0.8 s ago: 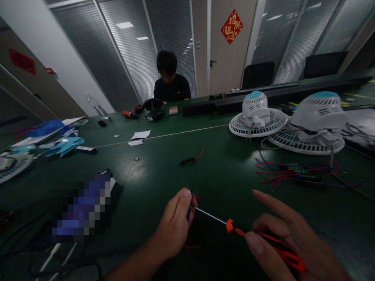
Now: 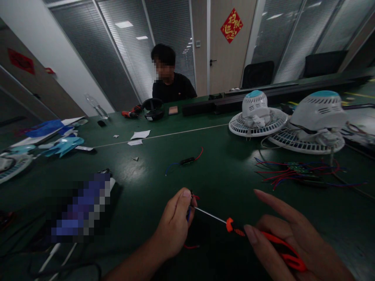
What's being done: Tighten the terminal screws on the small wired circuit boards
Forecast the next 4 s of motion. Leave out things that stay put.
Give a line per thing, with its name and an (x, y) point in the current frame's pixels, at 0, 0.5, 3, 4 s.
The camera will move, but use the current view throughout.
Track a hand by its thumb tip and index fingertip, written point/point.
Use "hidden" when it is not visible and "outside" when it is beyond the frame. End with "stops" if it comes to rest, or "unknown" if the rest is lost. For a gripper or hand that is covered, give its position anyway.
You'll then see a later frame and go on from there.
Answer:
right hand: (256, 229)/(251, 193) (254, 231)/(252, 192) (256, 232)/(249, 195) (251, 247)/(262, 186)

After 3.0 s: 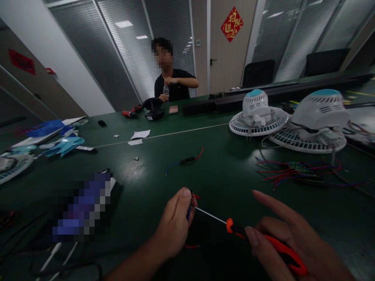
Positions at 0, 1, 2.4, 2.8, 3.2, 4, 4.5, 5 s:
right hand: (257, 232)/(250, 194) (252, 247)/(263, 186) (257, 232)/(253, 190) unknown

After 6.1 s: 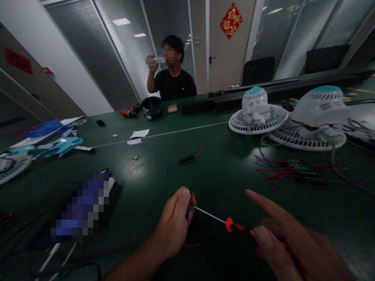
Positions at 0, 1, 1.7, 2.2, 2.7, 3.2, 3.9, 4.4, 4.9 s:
right hand: (260, 227)/(246, 195) (254, 230)/(250, 192) (255, 232)/(252, 190) (252, 238)/(251, 194) (254, 229)/(243, 196) (255, 230)/(246, 197) (260, 223)/(247, 190) (257, 226)/(247, 192) (254, 228)/(254, 186)

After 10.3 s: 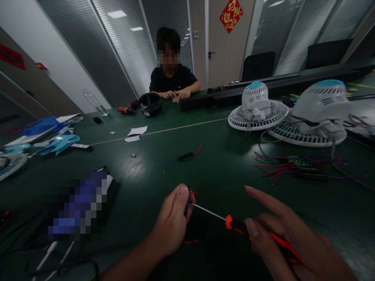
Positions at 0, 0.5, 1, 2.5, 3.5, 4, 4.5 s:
right hand: (254, 223)/(241, 192) (254, 225)/(248, 190) (253, 226)/(249, 189) (250, 225)/(247, 187) (251, 223)/(252, 184) (250, 224)/(246, 185) (250, 222)/(243, 187)

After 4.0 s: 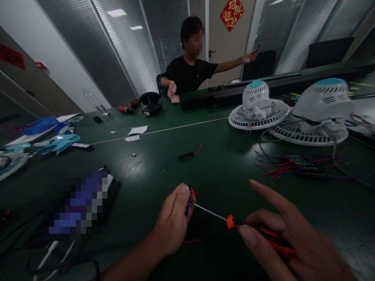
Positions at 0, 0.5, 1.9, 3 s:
right hand: (251, 224)/(247, 185) (251, 221)/(244, 186) (250, 221)/(239, 192) (251, 226)/(241, 194)

